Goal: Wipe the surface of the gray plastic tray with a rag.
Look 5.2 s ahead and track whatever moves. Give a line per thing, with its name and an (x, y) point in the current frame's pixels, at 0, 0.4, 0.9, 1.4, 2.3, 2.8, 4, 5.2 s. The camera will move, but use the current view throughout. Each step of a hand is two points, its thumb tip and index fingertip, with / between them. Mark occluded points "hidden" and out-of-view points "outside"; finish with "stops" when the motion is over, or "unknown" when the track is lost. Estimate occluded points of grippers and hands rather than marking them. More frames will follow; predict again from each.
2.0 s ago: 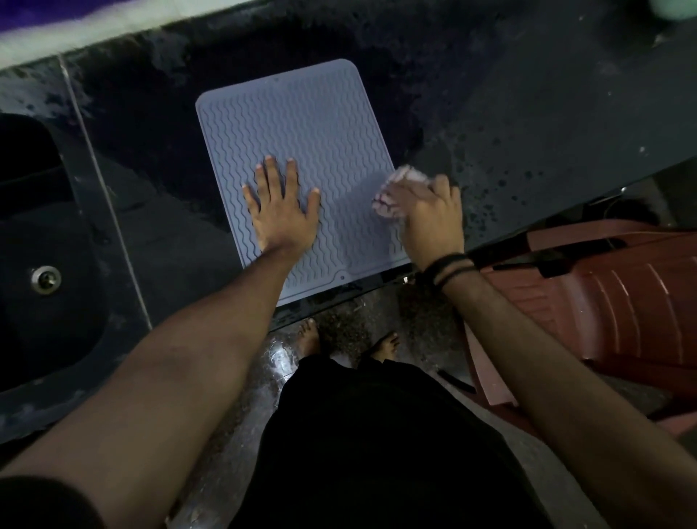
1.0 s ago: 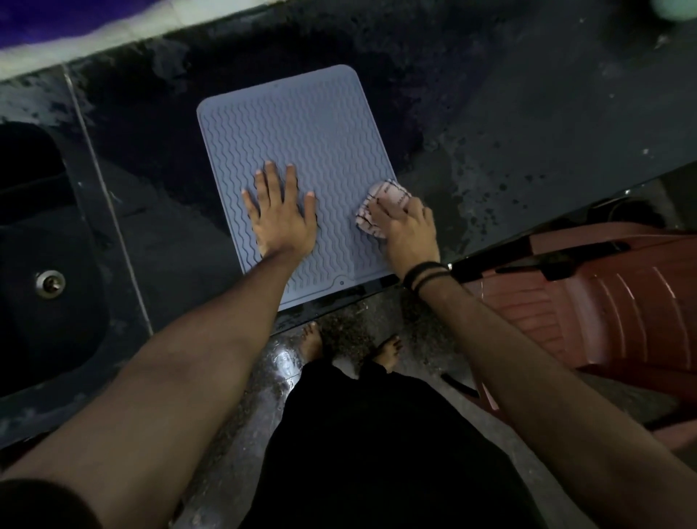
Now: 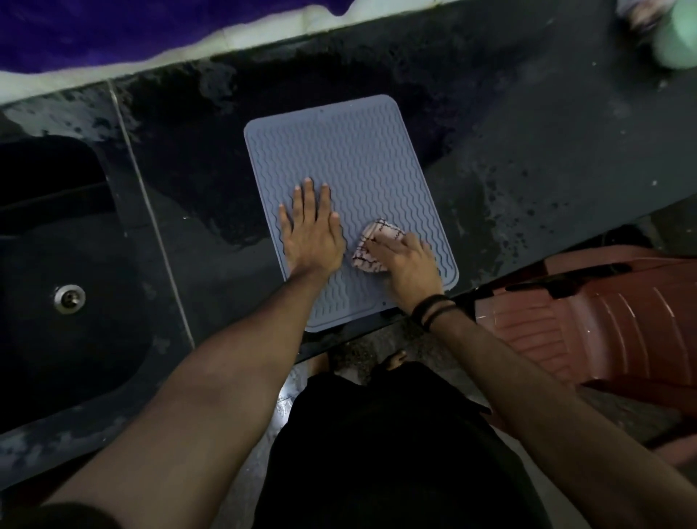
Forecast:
pink checkered rag: (379, 247) (350, 181) (351, 143) (362, 112) (368, 106) (350, 114) (363, 142) (379, 88)
left hand: (329, 214)/(318, 186) (326, 213)/(309, 187) (327, 185)/(304, 162) (323, 169)/(301, 145) (324, 170)/(301, 146) (324, 169)/(301, 145) (321, 169)/(301, 145) (339, 167)/(303, 145)
right hand: (390, 273)/(372, 244) (360, 202)/(347, 173) (376, 157)/(349, 135) (373, 123)/(354, 105) (384, 115)/(360, 100) (364, 124)/(348, 112) (376, 164)/(362, 147) (392, 107)/(378, 89)

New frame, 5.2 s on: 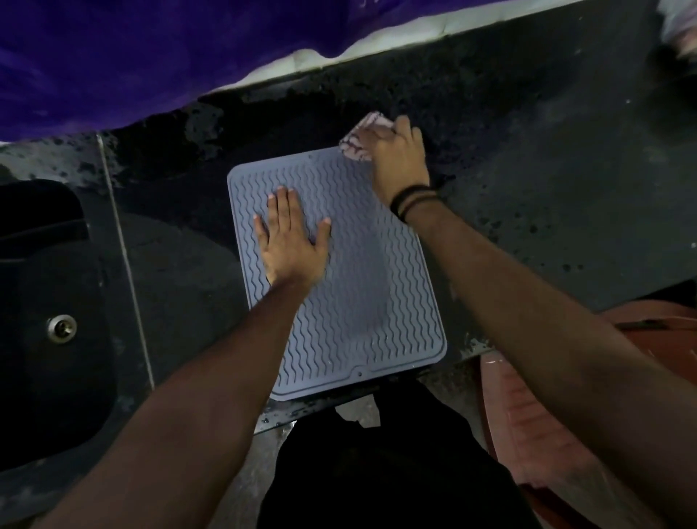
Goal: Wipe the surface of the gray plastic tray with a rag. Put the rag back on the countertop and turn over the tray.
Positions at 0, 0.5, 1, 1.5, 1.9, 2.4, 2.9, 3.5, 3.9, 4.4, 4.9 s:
pink checkered rag: (367, 137) (406, 253) (367, 264) (349, 275) (401, 340) (401, 252) (354, 342) (392, 353) (357, 283) (302, 204) (141, 161)
left hand: (322, 219)/(286, 193) (320, 219)/(286, 193) (318, 219)/(286, 194) (318, 220)/(285, 195) (318, 219)/(284, 194) (318, 220)/(284, 193) (311, 240)/(283, 207) (308, 275)/(280, 237) (264, 286)/(224, 257) (217, 283)/(168, 260) (135, 251)/(87, 230)
right hand: (381, 158)/(367, 137) (415, 282)/(406, 254) (375, 287)/(364, 264) (353, 301)/(338, 273) (410, 359)/(391, 333) (404, 276)/(396, 256) (367, 366)/(346, 334) (401, 371)/(392, 343) (365, 297)/(355, 278) (323, 203)/(308, 194) (166, 152)/(163, 142)

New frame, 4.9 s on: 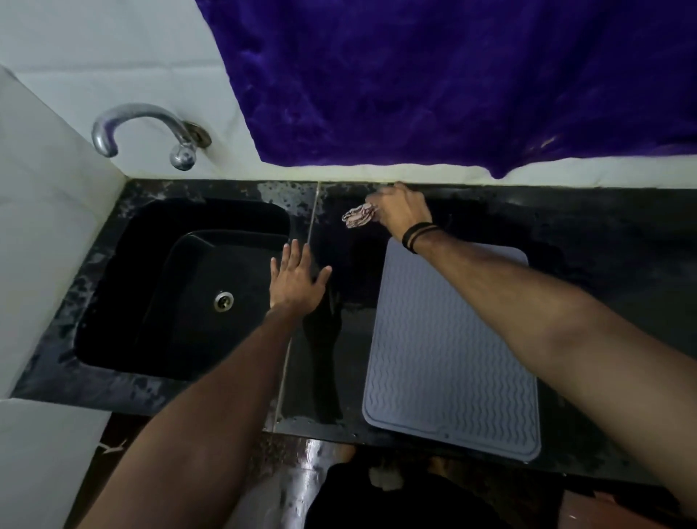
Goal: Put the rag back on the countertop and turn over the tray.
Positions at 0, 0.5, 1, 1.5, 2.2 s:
pink checkered rag: (360, 215) (346, 203) (351, 206) stops
left hand: (327, 267)/(303, 244) (293, 267)/(276, 248) (345, 285)/(333, 278) (396, 328)/(376, 327) (364, 306)/(376, 289)
right hand: (377, 214)/(376, 207) (365, 221)/(355, 203) (454, 266)/(466, 248) (519, 337)/(537, 344) (526, 303)/(518, 276)

